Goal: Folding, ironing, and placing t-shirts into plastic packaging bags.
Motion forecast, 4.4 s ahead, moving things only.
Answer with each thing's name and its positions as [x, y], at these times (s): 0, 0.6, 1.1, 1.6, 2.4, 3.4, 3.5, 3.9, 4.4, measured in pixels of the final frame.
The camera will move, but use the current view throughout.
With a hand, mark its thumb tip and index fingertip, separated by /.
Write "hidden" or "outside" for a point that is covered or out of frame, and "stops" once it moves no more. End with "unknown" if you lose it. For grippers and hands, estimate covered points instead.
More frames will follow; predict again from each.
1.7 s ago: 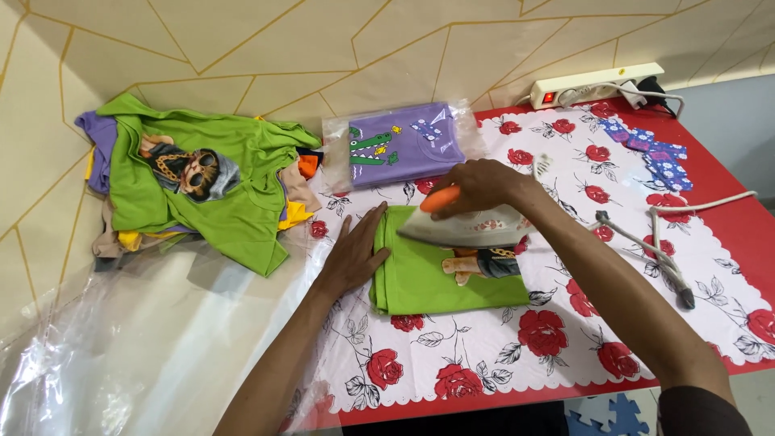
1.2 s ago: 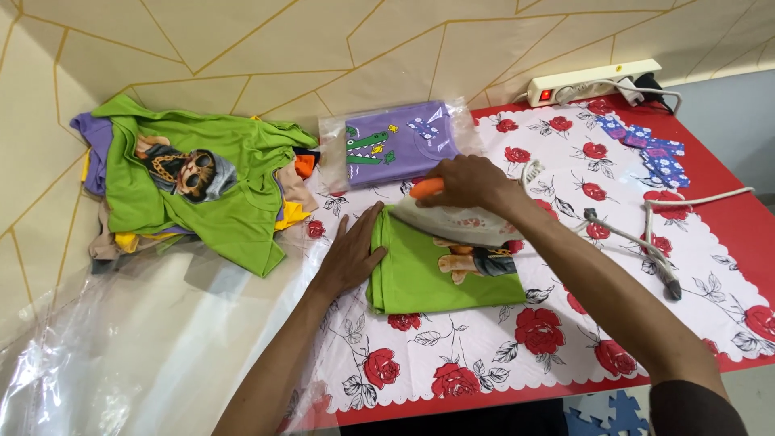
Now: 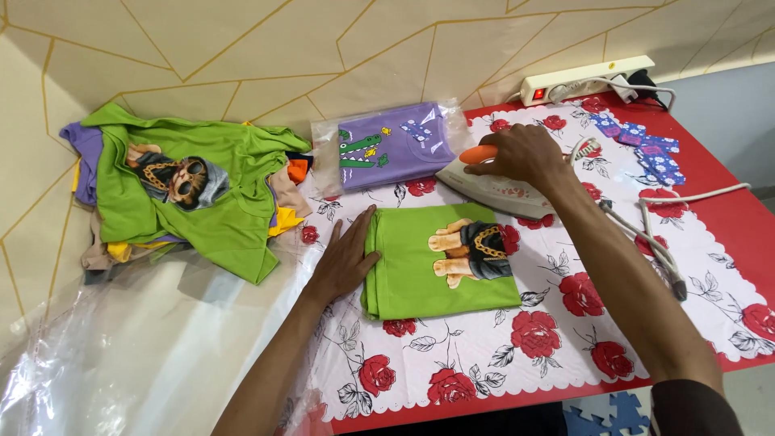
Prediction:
white and orange iron: [496, 184] [574, 130] [606, 128] stops
folded green cat t-shirt: [440, 260] [440, 260] [440, 260] [440, 260] [439, 260] [428, 196] [440, 237] [442, 246] [441, 248]
left hand: [380, 253]/[374, 208] [381, 251]/[375, 207] [384, 239]/[371, 204] [391, 241]/[371, 204] [382, 243]/[373, 219] [355, 234]/[357, 225] [359, 272]/[378, 243] [364, 252]/[378, 240] [388, 272]/[389, 250]
right hand: [468, 172]/[482, 153] [591, 98]/[585, 102] [661, 119]/[624, 141] [602, 133]/[596, 131] [487, 208]/[482, 190] [511, 196]/[507, 188] [529, 256]/[510, 244] [488, 203]/[486, 191] [443, 264]/[439, 214]

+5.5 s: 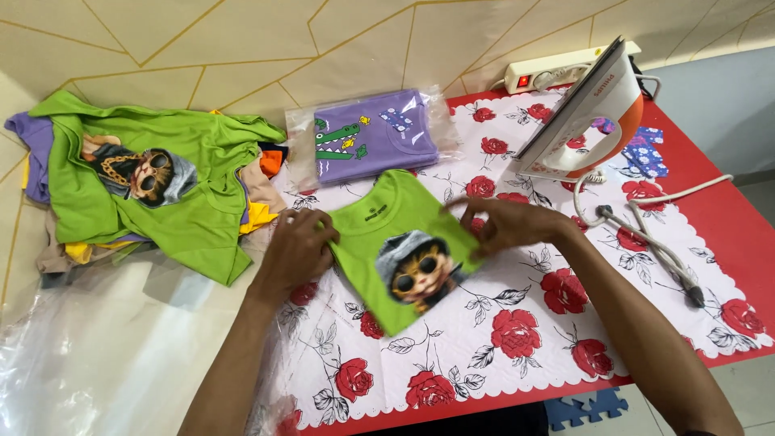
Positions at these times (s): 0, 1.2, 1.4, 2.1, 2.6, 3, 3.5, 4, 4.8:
folded green cat t-shirt: [402, 249] [382, 252] [384, 251] [374, 255] stops
left hand: [326, 246]/[334, 244] [324, 218]/[310, 202] [317, 233]/[306, 215] [247, 186]/[251, 179] [234, 178]/[254, 181] [142, 135]/[192, 136] [116, 143]/[180, 135] [83, 145]/[155, 131] [5, 133]/[100, 112]
right hand: [478, 255]/[445, 209] [435, 252]/[431, 237] [429, 248]/[429, 243] [362, 310]/[353, 296] [253, 413]/[230, 414] [235, 430]/[185, 395] outside outside/[157, 415] outside/[141, 433]

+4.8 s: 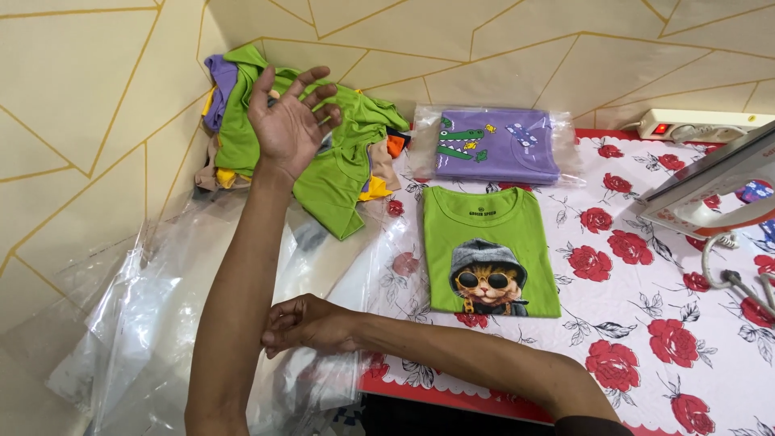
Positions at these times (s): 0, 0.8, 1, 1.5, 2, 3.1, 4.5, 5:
clear plastic bag: [272, 315] [275, 312] [274, 310] [276, 309] [305, 303] [404, 245] [507, 287] [687, 319]
left hand: [270, 70]/[326, 71] [217, 34]/[280, 22] [197, 13]/[263, 8] [283, 258]/[261, 254] [261, 261]/[243, 249] [388, 171]/[371, 162] [503, 288]/[494, 257] [602, 301]/[594, 267]
right hand: [265, 344]/[266, 339] [271, 334]/[277, 332] [279, 310]/[283, 314] [300, 286]/[303, 277] [350, 286]/[345, 266] [465, 334]/[450, 291] [593, 222]/[597, 176] unknown

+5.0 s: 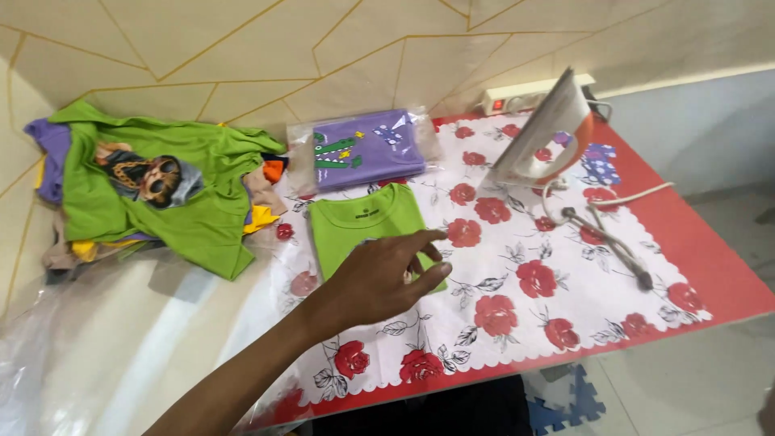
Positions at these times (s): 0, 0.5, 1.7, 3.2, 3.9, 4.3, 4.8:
folded green cat t-shirt: [373, 240] [374, 249] [357, 233] [365, 241] [368, 264] stops
clear plastic bag: [530, 260] [685, 240] [531, 285] [535, 291] [550, 290] stops
left hand: [443, 269]/[442, 241] [409, 316]/[412, 288] [315, 264]/[316, 261] [327, 284]/[329, 279] [415, 317]/[427, 287] [417, 327]/[426, 285] [415, 320]/[429, 293]

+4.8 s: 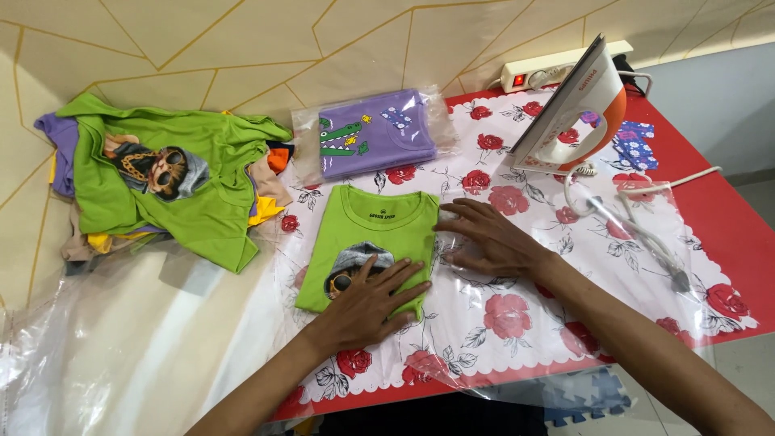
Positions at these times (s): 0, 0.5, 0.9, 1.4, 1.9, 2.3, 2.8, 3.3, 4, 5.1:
folded green cat t-shirt: [371, 253] [368, 255] [366, 258] [367, 264] [369, 265] [370, 266] [372, 263] [374, 262] [381, 267] [385, 266]
clear plastic bag: [567, 291] [567, 290] [567, 290] [568, 291] [562, 291] [561, 292] [545, 290] [540, 293] [547, 294] [565, 297]
left hand: [415, 318]/[432, 288] [407, 323]/[428, 296] [399, 332]/[420, 305] [389, 340]/[413, 319] [394, 314]/[415, 284] [384, 326]/[402, 283] [400, 321]/[412, 275] [415, 339]/[420, 317] [384, 317]/[393, 303] [388, 300]/[399, 281]
right hand: [446, 260]/[433, 230] [448, 270]/[441, 247] [447, 268]/[431, 235] [450, 264]/[444, 232] [445, 261]/[425, 216] [438, 272]/[416, 235] [425, 273]/[408, 230] [426, 272]/[408, 222] [440, 246]/[426, 200] [430, 344]/[424, 297]

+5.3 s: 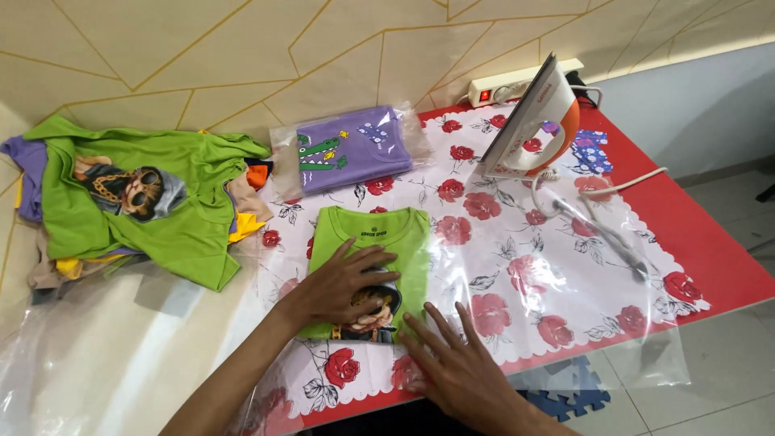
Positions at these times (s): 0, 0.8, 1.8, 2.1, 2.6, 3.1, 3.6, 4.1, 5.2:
folded green cat t-shirt: [366, 272] [381, 259] [389, 272] [390, 274] [407, 276] [420, 282] [425, 288] [424, 284] [343, 277]
clear plastic bag: [540, 291] [540, 287] [549, 292] [546, 295] [543, 290] [547, 284] [541, 281] [518, 291] [409, 269]
left hand: [383, 302]/[400, 276] [409, 280]/[423, 247] [432, 298]/[454, 264] [442, 288]/[456, 273] [462, 282]/[466, 279] [474, 280]/[494, 270] [423, 250]/[436, 238] [382, 220]/[384, 188] [287, 256]/[287, 237]
right hand: [406, 387]/[399, 334] [402, 385]/[389, 337] [442, 357]/[441, 297] [476, 275]/[462, 246] [441, 212]/[429, 201] [412, 204]/[417, 202] [407, 228]/[400, 206] [448, 391]/[446, 363] [372, 399]/[367, 381]

